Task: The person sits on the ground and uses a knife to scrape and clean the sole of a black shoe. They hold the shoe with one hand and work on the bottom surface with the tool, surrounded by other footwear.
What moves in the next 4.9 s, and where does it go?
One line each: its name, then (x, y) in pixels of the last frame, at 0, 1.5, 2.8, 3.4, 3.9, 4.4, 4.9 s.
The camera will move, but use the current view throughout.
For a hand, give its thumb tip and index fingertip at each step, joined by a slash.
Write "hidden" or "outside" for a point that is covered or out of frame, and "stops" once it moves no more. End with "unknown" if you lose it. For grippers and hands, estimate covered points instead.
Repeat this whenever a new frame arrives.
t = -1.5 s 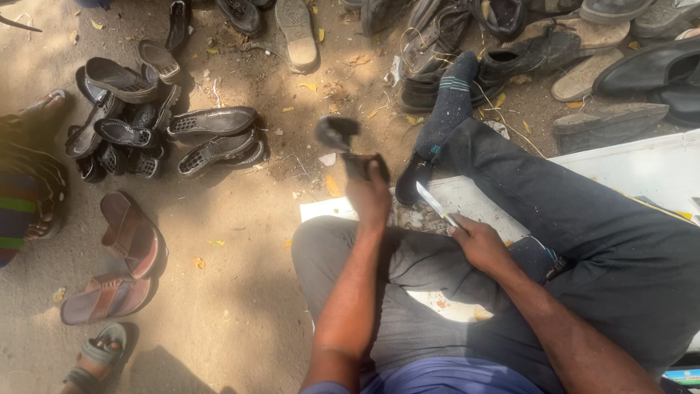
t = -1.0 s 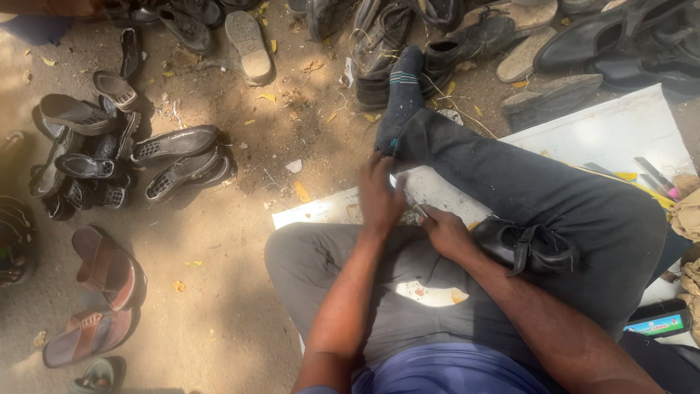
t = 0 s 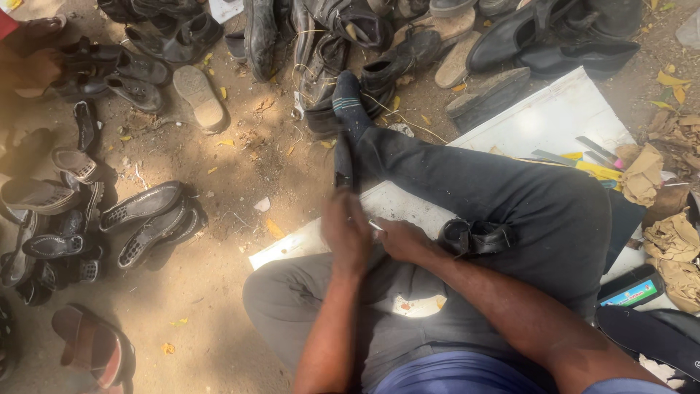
knife: (375, 225) (365, 193) (368, 211) (364, 214) (361, 216) (331, 211) (343, 220)
black shoe sole with grid heel: (343, 164) (341, 197) (77, 197) stops
dusty black lace-up shoe: (401, 60) (401, 60) (397, 9) (321, 197) (316, 202) (309, 204) (319, 199)
left hand: (354, 206)/(355, 201) (331, 208)/(337, 210) (384, 55)/(378, 45) (316, 213)/(316, 211) (319, 211)/(319, 208) (317, 219)/(320, 217) (318, 217)/(321, 214)
right hand: (379, 232)/(378, 222) (379, 217)/(376, 201) (371, 216)/(365, 204) (377, 231)/(375, 217) (376, 238)/(372, 221) (343, 223)/(339, 205) (355, 234)/(350, 213)

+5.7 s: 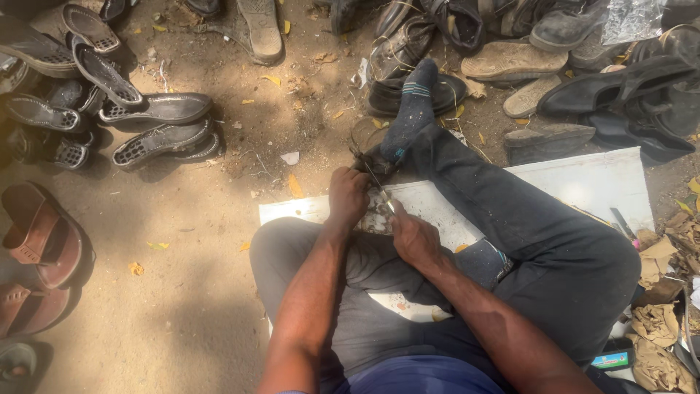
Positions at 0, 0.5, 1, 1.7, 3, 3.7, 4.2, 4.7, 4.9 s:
knife: (385, 198) (389, 212) (383, 196) (386, 212) (401, 248) (397, 241) (419, 237) (414, 213) (406, 204)
dusty black lace-up shoe: (374, 166) (373, 173) (374, 172) (374, 173) (399, 188) (404, 196) (383, 199) (371, 186) (371, 188)
left hand: (364, 184)/(368, 181) (360, 180)/(365, 174) (364, 182)/(366, 178) (364, 184)/(363, 181) (405, 200)/(402, 192) (398, 210)/(403, 200) (407, 217)/(410, 212) (397, 190)/(396, 183) (396, 187)/(396, 180)
right hand: (391, 217)/(392, 198) (397, 227)/(398, 208) (388, 208)/(387, 190) (392, 224)/(390, 214) (398, 264)/(402, 251) (391, 256)/(388, 246) (421, 251)/(415, 241) (419, 228)/(417, 216) (409, 217)/(407, 208)

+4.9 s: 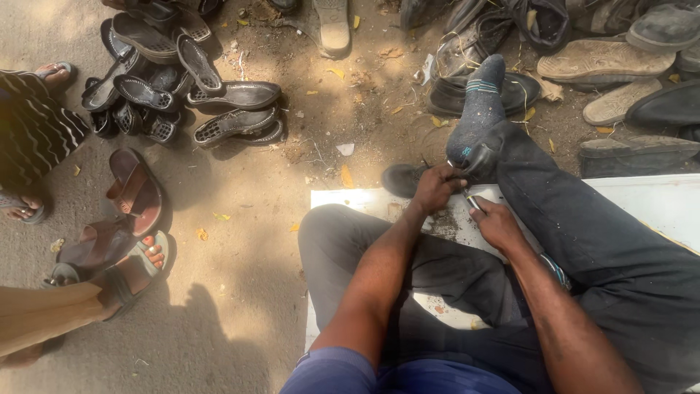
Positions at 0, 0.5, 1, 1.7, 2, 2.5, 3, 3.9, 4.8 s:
knife: (470, 199) (459, 227) (473, 199) (463, 205) (456, 197) (427, 227) (462, 213) (456, 242) (454, 235)
dusty black lace-up shoe: (435, 178) (421, 166) (446, 167) (445, 163) (443, 158) (435, 156) (450, 158) (454, 167) (449, 171)
left hand: (463, 181)/(463, 174) (452, 154)/(445, 159) (456, 178)/(448, 168) (449, 169)/(447, 168) (449, 168)/(445, 166) (444, 157)/(440, 160) (464, 174)/(442, 158) (460, 169)/(450, 159) (433, 162)/(441, 168)
right hand: (473, 213)/(471, 204) (465, 238)/(465, 229) (478, 219)/(478, 211) (465, 215)/(462, 209) (456, 209)/(453, 204) (432, 249)/(430, 241) (461, 224)/(458, 219) (453, 257)/(453, 250) (443, 244)/(446, 240)

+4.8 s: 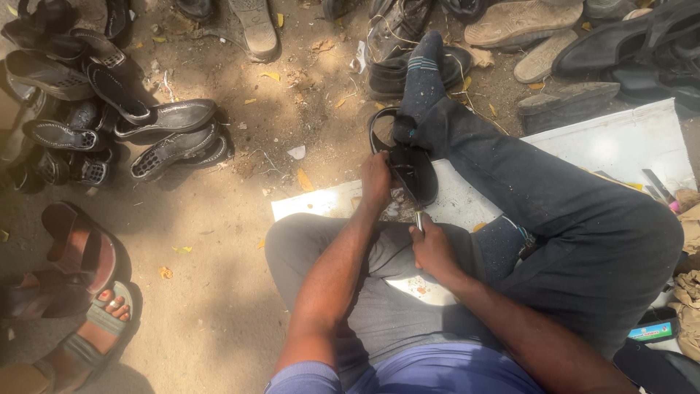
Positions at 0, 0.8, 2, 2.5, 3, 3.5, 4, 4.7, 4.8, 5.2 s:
knife: (419, 220) (402, 157) (400, 182) (404, 205) (421, 201) (402, 197) (433, 191) (417, 175) (417, 172) (426, 191)
dusty black lace-up shoe: (400, 159) (375, 170) (372, 180) (360, 210) (383, 219) (389, 228) (351, 163) (387, 150) (381, 151) (367, 159)
left hand: (383, 153)/(392, 157) (390, 163)/(378, 155) (380, 161)/(371, 166) (382, 189)/(370, 195) (402, 223)/(392, 227) (412, 240)/(405, 239) (348, 160)/(342, 160) (407, 182)/(390, 134) (395, 173)/(391, 134) (368, 157)/(372, 138)
right hand: (410, 231)/(413, 226) (414, 177)/(414, 159) (412, 197)/(407, 182) (422, 217)/(414, 203) (445, 216)/(431, 205) (428, 208)/(418, 204) (450, 202)/(442, 192) (435, 190)/(430, 175) (435, 188)/(430, 172) (445, 210)/(441, 190)

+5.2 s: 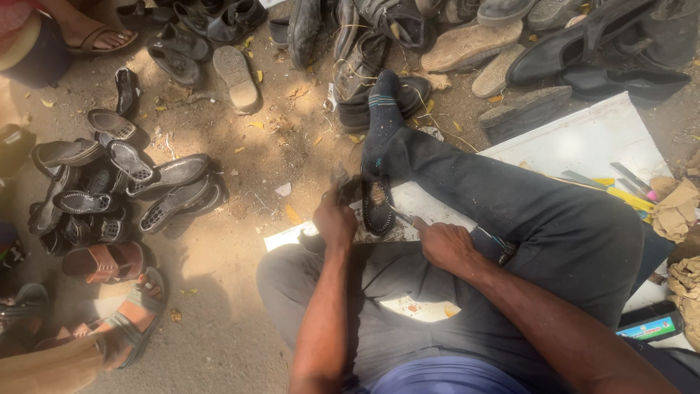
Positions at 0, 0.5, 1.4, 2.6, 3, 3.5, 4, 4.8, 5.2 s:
knife: (404, 217) (407, 215) (419, 183) (397, 203) (406, 203) (414, 206) (394, 197) (371, 181) (393, 210)
black shoe sole with stitched rim: (377, 202) (377, 202) (347, 220) (58, 236) stops
black leather shoe: (383, 104) (383, 104) (383, 104) (368, 96) (341, 165) (362, 180) (368, 173) (364, 173) (364, 166)
left hand: (342, 193)/(344, 175) (622, 339)/(650, 308) (325, 223)/(331, 230) (346, 119)/(340, 116) (341, 201)/(332, 197) (357, 200)/(358, 196) (365, 193)/(366, 190) (367, 192)/(369, 185) (361, 182)/(360, 178)
right hand: (423, 233)/(419, 214) (422, 231)/(418, 215) (435, 202)/(433, 184) (412, 216)/(403, 197) (422, 219)/(415, 200) (434, 234)/(431, 207) (411, 216)/(411, 201) (389, 206)/(386, 186) (405, 226)/(404, 206)

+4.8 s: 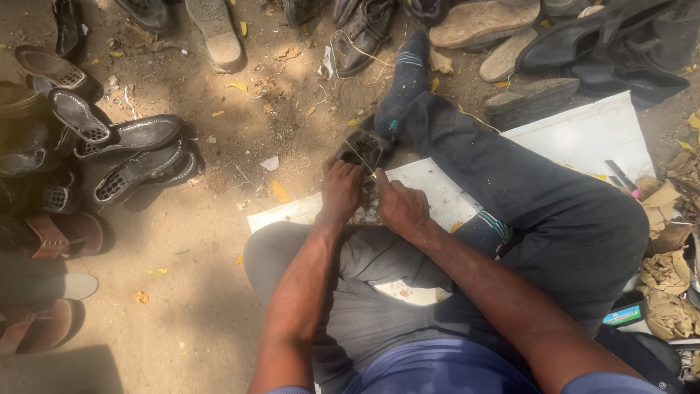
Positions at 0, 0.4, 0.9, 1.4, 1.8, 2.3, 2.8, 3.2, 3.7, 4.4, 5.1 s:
knife: (366, 165) (388, 197) (369, 176) (378, 190) (377, 197) (370, 205) (395, 206) (393, 209) (392, 211) (400, 218) (410, 178)
black leather shoe: (359, 156) (361, 148) (362, 153) (363, 151) (366, 155) (358, 153) (389, 160) (394, 159) (405, 159) (408, 162) (355, 181)
left hand: (361, 176)/(364, 169) (355, 165)/(354, 161) (356, 170)/(355, 166) (355, 169)/(352, 162) (360, 174)/(357, 168) (363, 177)/(360, 169) (390, 171)/(390, 166) (391, 173)/(391, 166) (388, 171)/(390, 165) (386, 189)/(389, 186) (391, 161)/(388, 161)
right hand: (384, 192)/(382, 171) (400, 214)/(400, 194) (381, 199)/(382, 178) (388, 206)/(389, 189) (381, 209)/(381, 198) (372, 221)/(369, 224) (393, 213)/(392, 215) (391, 224)/(393, 214) (385, 230)/(379, 220) (403, 238)/(400, 243) (418, 191)/(415, 189)

